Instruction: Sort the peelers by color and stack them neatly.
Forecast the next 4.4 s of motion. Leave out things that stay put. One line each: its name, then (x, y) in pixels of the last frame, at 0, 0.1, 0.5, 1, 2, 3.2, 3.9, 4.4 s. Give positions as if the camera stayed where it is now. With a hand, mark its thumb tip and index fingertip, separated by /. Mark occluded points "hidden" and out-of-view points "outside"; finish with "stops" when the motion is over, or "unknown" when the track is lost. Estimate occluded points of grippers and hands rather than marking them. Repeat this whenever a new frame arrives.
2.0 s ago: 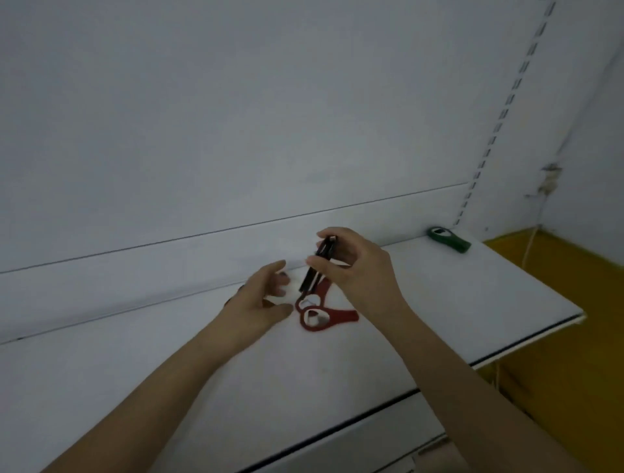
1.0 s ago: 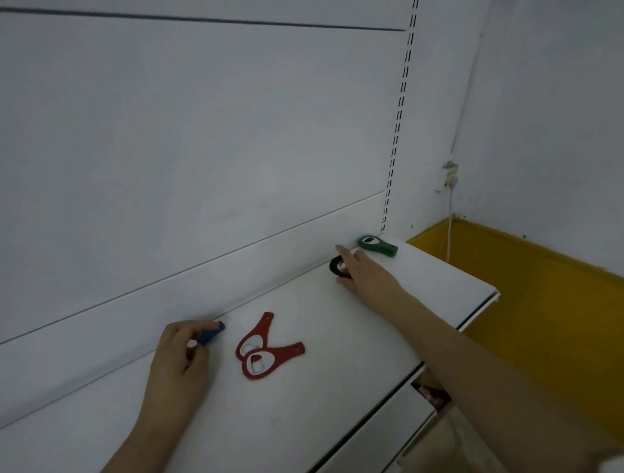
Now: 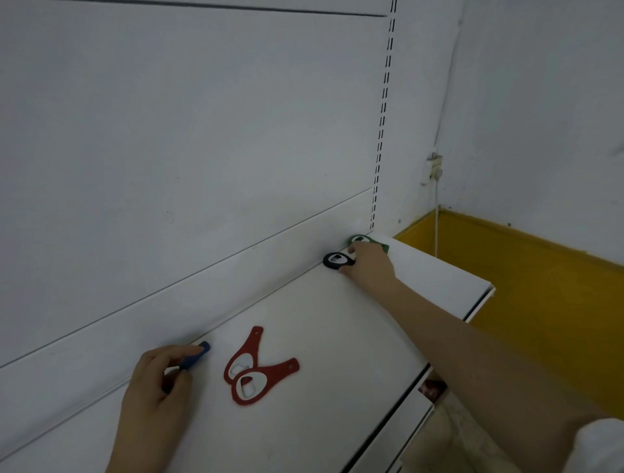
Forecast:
blue peeler: (190, 359) (190, 357) (177, 366) (176, 367) (58, 449) (133, 427) (228, 361) (226, 362)
red peeler: (262, 381) (262, 381) (262, 381) (259, 387) (222, 375) (260, 325) (319, 269) (322, 272)
left hand: (182, 374)/(205, 345) (179, 374)/(201, 350) (187, 375)/(168, 357) (186, 379)/(177, 357) (78, 451)/(67, 428) (138, 442)/(138, 408) (227, 370)/(229, 347) (228, 376)/(223, 341)
right hand: (342, 266)/(353, 256) (343, 261)/(351, 254) (349, 260)/(353, 251) (267, 396)/(265, 374) (233, 375)/(235, 362) (270, 329)/(276, 319) (327, 273)/(336, 273) (245, 357)/(242, 341)

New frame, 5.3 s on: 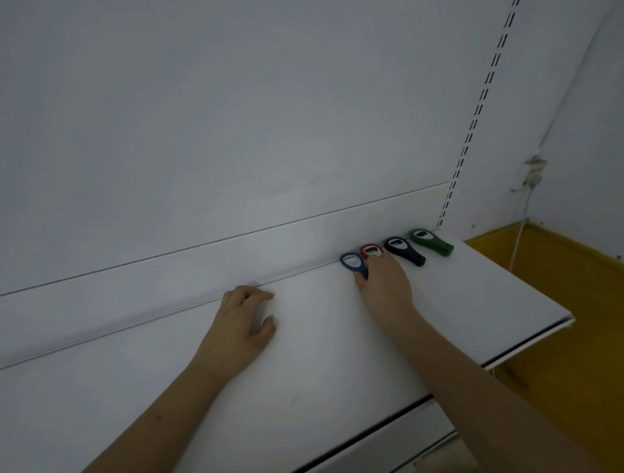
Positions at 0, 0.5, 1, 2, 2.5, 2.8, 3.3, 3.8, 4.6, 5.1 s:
left hand: (272, 317)/(271, 297) (274, 317)/(273, 299) (251, 333)/(249, 300) unknown
right hand: (359, 269)/(366, 265) (352, 271)/(361, 272) (203, 242)/(213, 214) outside outside outside outside outside outside outside

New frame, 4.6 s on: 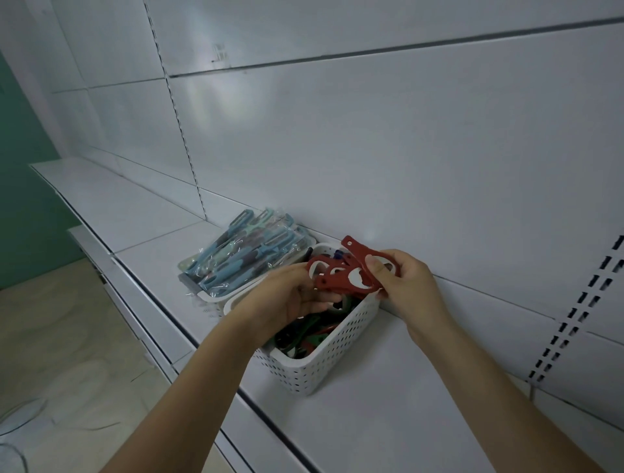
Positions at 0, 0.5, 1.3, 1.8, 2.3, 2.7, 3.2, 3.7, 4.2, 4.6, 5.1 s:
bunch of red peelers: (351, 270) (339, 274) (333, 277) (338, 284) (341, 274) (332, 281) (322, 280) (291, 269) (291, 269) (455, 304) hidden
left hand: (319, 284)/(338, 274) (335, 293)/(337, 269) (297, 260)/(310, 269) (314, 263)/(328, 265) (322, 278)/(329, 265) (319, 286)/(334, 275) (334, 286)/(336, 276) (304, 257)/(306, 240) (298, 253)/(304, 247) (395, 299)/(408, 289) outside
right hand: (367, 255)/(365, 257) (353, 268)/(352, 267) (358, 268)/(354, 271) (354, 264)/(352, 264) (372, 249)/(369, 252) (356, 266)/(353, 259) (343, 274)/(328, 256) (287, 296)/(312, 290) (292, 300)/(310, 296) (453, 348)/(480, 359) unknown

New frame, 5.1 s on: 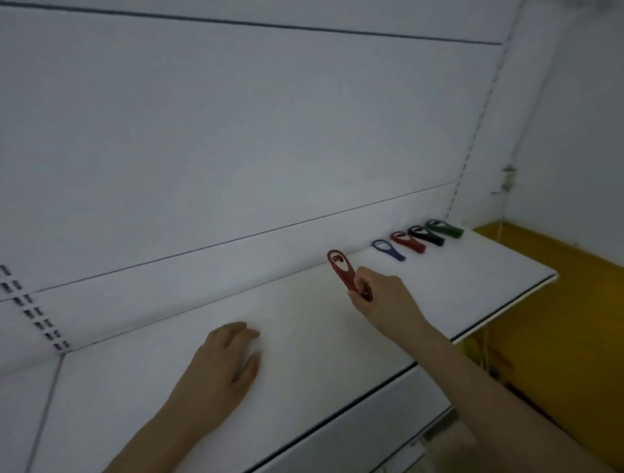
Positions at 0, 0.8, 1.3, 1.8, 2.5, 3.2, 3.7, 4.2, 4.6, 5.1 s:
bunch of red peelers: (346, 272) (409, 235) (403, 234) (406, 233) (405, 233) hidden hidden hidden hidden hidden
left hand: (257, 355)/(257, 337) (359, 283)/(349, 270) (359, 282)/(350, 268) (358, 282)/(350, 269) (359, 282)/(350, 269) (99, 386)/(109, 353) outside outside outside outside
right hand: (350, 291)/(367, 294) (419, 235)/(418, 227) (407, 234)/(413, 227) (402, 232)/(418, 228) (404, 237)/(416, 225) (7, 219)/(4, 194) outside outside outside outside

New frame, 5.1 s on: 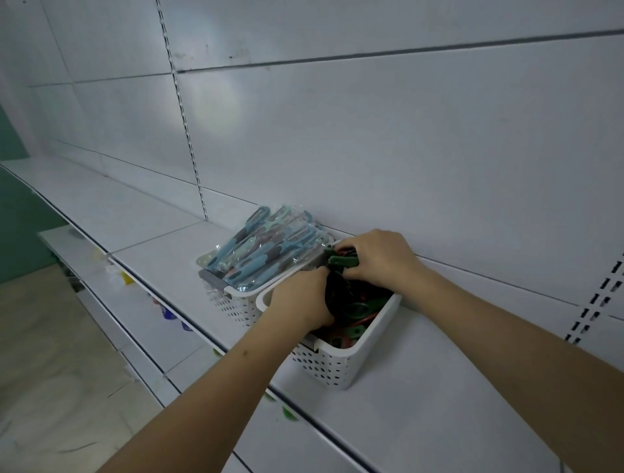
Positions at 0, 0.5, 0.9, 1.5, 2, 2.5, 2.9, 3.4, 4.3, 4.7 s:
bunch of red and green peelers: (344, 261) (386, 233) (472, 232) outside outside outside stops
small bunch of mixed-color peelers: (333, 297) (346, 264) (392, 235) outside outside outside outside outside outside outside
left hand: (332, 315)/(329, 277) (349, 283)/(359, 248) (398, 251)/(400, 213) outside outside outside outside outside outside outside
right hand: (340, 267)/(331, 244) (373, 223)/(377, 207) (466, 214)/(473, 207) outside outside outside outside outside outside outside

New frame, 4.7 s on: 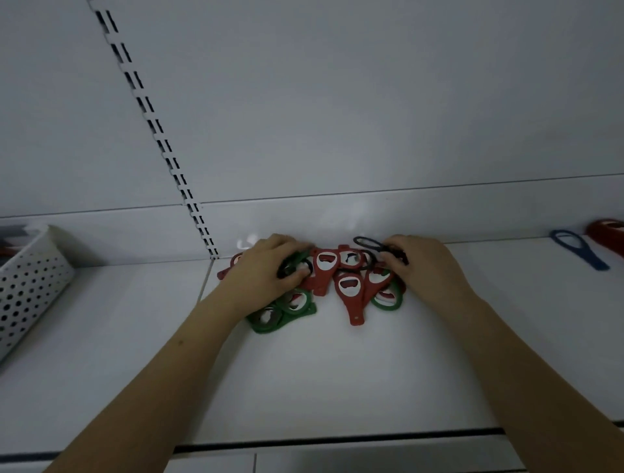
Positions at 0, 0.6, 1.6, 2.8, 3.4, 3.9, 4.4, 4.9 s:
bunch of black peelers: (379, 248) (388, 233) (369, 246) (284, 246) (301, 256) (282, 268) (267, 254) (279, 257)
left hand: (306, 268)/(310, 244) (293, 280)/(297, 257) (357, 245)/(355, 246) (264, 223)/(275, 238) (289, 232)/(296, 240) (261, 220)/(275, 230) (261, 227)/(281, 228) (260, 218)/(306, 256)
right hand: (380, 252)/(381, 249) (398, 235)/(397, 238) (371, 236)/(385, 251) (344, 268)/(353, 244) (312, 231)/(309, 227) (285, 263)/(289, 264) (292, 239)/(296, 244) (284, 234)/(289, 221)

